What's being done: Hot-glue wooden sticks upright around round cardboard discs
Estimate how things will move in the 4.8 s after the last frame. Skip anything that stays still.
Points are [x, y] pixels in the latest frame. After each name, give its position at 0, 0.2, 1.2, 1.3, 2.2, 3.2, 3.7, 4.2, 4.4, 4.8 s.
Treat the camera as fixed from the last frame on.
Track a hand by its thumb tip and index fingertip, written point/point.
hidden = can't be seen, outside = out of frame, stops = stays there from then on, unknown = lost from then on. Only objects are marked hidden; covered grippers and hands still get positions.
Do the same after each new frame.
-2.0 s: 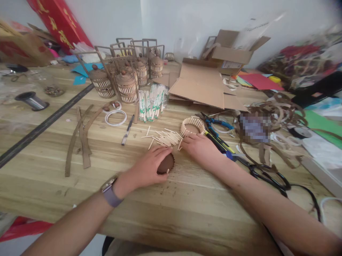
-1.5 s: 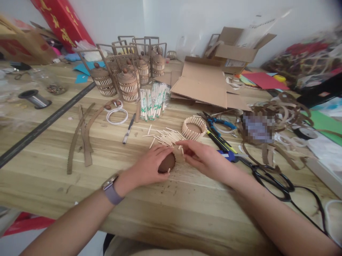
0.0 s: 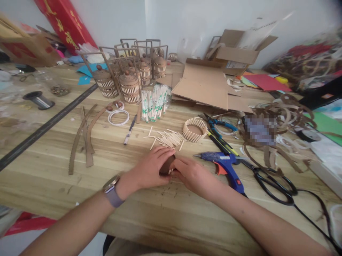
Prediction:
blue hot glue gun: [222, 161] [222, 161] [227, 157] [223, 159] [207, 177] [205, 177] [205, 178] [206, 178] [220, 160] [219, 157]
right hand: [175, 170]/[171, 173] [175, 169]/[171, 173] [223, 171]/[222, 163] [217, 174]/[214, 169] [196, 181]/[198, 180] [195, 182]/[194, 182] [195, 182]/[194, 182] [195, 181]/[198, 183] [207, 164]/[207, 168] [220, 158]/[234, 171]

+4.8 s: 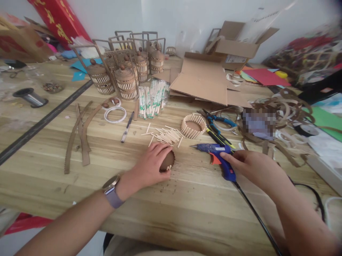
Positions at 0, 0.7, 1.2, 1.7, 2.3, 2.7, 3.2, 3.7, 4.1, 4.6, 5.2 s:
blue hot glue gun: [219, 153] [219, 152] [219, 152] [219, 152] [219, 152] [219, 152] [219, 152] [218, 152] [219, 152] [209, 167] [205, 169]
short wooden stick: hidden [175, 140] [177, 160] [173, 165] stops
right hand: [219, 154]/[233, 167] [178, 145]/[179, 147] [180, 161]/[176, 160] [175, 166]/[172, 167] [174, 166]/[172, 170] [174, 165]/[172, 169] [188, 160]/[190, 161] [213, 163]/[228, 166] [216, 167]/[217, 164] [198, 174]/[196, 174] [195, 176]/[189, 171]

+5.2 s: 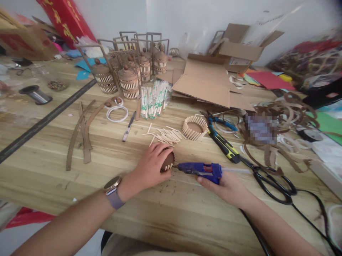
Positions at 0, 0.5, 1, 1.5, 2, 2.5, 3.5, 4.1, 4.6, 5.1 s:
blue hot glue gun: [205, 171] [204, 171] [204, 171] [204, 173] [220, 153] [219, 153] stops
right hand: [195, 177]/[189, 172] [195, 177]/[191, 173] [196, 176]/[191, 174] [195, 178]/[195, 179] [213, 153]/[216, 167] [201, 148]/[200, 151] [175, 166]/[173, 168] [173, 167]/[171, 169] [172, 165]/[171, 169] [175, 167]/[173, 160]

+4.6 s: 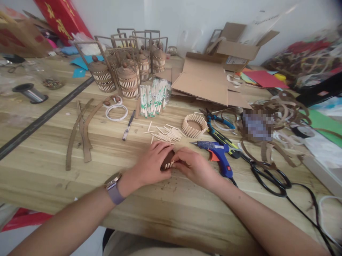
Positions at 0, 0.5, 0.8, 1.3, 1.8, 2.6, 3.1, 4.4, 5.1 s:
blue hot glue gun: [216, 150] [216, 150] [216, 150] [217, 151] [211, 158] [200, 168] [200, 169] [213, 156] [216, 153]
short wooden stick: [168, 166] [164, 166] [163, 165] [162, 164] stops
short wooden stick: [170, 164] [167, 165] [166, 165] stops
short wooden stick: [173, 163] [169, 164] [168, 164] stops
left hand: [168, 169]/[175, 148] [167, 167]/[175, 148] [165, 166]/[172, 146] [164, 164]/[172, 145] [163, 162]/[171, 142] stops
right hand: [173, 162]/[172, 167] [176, 164]/[174, 158] [209, 152]/[217, 161] [212, 159]/[222, 162] [204, 169]/[201, 173] [192, 174]/[193, 175] [192, 174]/[192, 174] [199, 162]/[197, 163] [216, 164]/[203, 161]

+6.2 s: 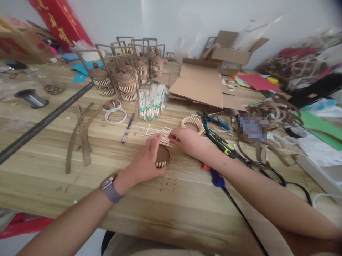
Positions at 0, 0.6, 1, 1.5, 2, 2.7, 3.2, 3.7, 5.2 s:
blue hot glue gun: [213, 170] [213, 170] [213, 170] [213, 170] [213, 170] [213, 170] [213, 170] [213, 170] [203, 167]
short wooden stick: [169, 138] [171, 138] [169, 164] [166, 163] stops
left hand: [162, 165]/[163, 132] [162, 166]/[164, 133] [163, 166]/[165, 133] [164, 166]/[166, 133] [163, 166]/[167, 134] [166, 169]/[170, 140] [167, 170]/[171, 142] [164, 169]/[170, 141] [163, 166]/[165, 136]
right hand: [171, 139]/[170, 141] [174, 140]/[172, 143] [171, 162]/[170, 165] [170, 164]/[167, 165] [169, 163]/[167, 165] [174, 165]/[172, 161] [171, 163]/[170, 168] [183, 160]/[184, 163] [191, 175]/[194, 178]

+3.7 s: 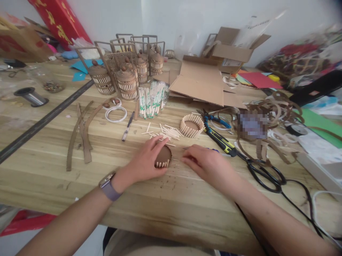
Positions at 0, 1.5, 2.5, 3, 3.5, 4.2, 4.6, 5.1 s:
blue hot glue gun: [213, 151] [202, 162] [198, 167] [197, 168] [201, 164] [207, 150] [209, 146] [209, 146]
right hand: [183, 158]/[184, 161] [191, 173]/[194, 175] [191, 175]/[195, 177] [191, 174]/[196, 180] [192, 171]/[195, 174] [208, 149]/[223, 165] [181, 144]/[179, 147] [176, 145]/[172, 144]

